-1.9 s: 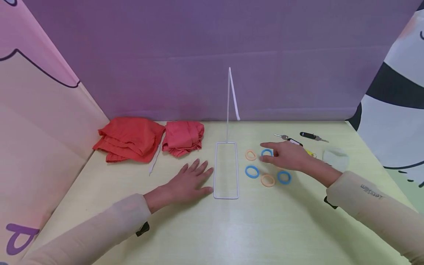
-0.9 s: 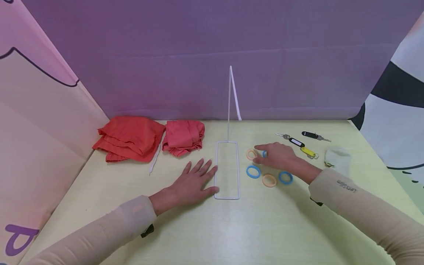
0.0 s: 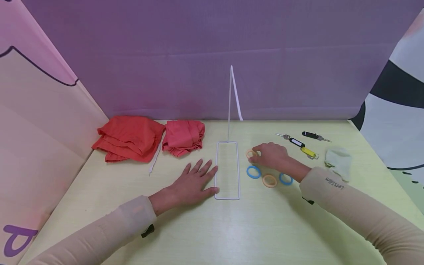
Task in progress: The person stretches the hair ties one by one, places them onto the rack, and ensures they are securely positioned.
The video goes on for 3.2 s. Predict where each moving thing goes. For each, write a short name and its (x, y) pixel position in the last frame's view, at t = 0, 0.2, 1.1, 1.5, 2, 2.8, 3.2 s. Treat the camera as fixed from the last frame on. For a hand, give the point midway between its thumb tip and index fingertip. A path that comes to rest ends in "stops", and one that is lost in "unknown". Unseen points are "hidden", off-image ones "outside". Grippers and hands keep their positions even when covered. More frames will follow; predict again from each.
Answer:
orange hair tie: (252, 154) (251, 153) (256, 136) (261, 133) (249, 129) (243, 100) hidden
right hand: (243, 154) (243, 153) (248, 137) (252, 136) (243, 131) (238, 103) unknown

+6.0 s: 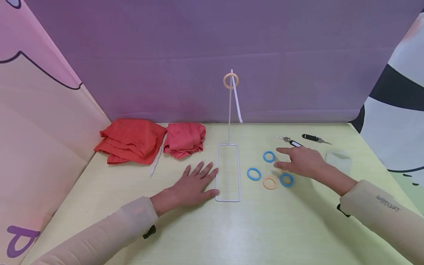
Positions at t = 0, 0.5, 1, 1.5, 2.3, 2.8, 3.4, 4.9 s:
blue hair tie: (269, 157) (269, 157) (268, 156) (267, 153) (265, 134) (260, 137) (252, 127) hidden
right hand: (268, 157) (262, 155) (260, 156) (260, 153) (258, 137) (253, 139) (246, 127) unknown

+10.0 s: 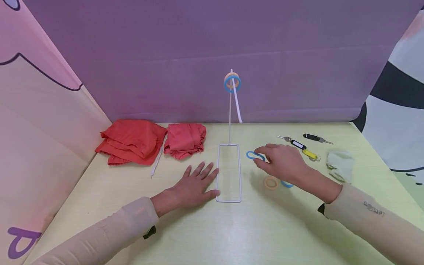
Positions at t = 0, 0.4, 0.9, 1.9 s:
blue hair tie: (256, 156) (263, 143) (256, 141) hidden
right hand: (249, 157) (255, 143) (254, 141) unknown

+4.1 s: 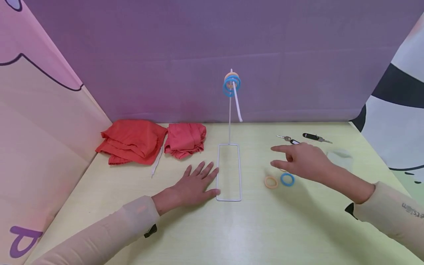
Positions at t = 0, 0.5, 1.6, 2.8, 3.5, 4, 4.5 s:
orange hair tie: (270, 182) (270, 182) (271, 182) (262, 143) (248, 126) (242, 112) hidden
right hand: (264, 156) (264, 179) (262, 182) (253, 145) (241, 127) (237, 112) unknown

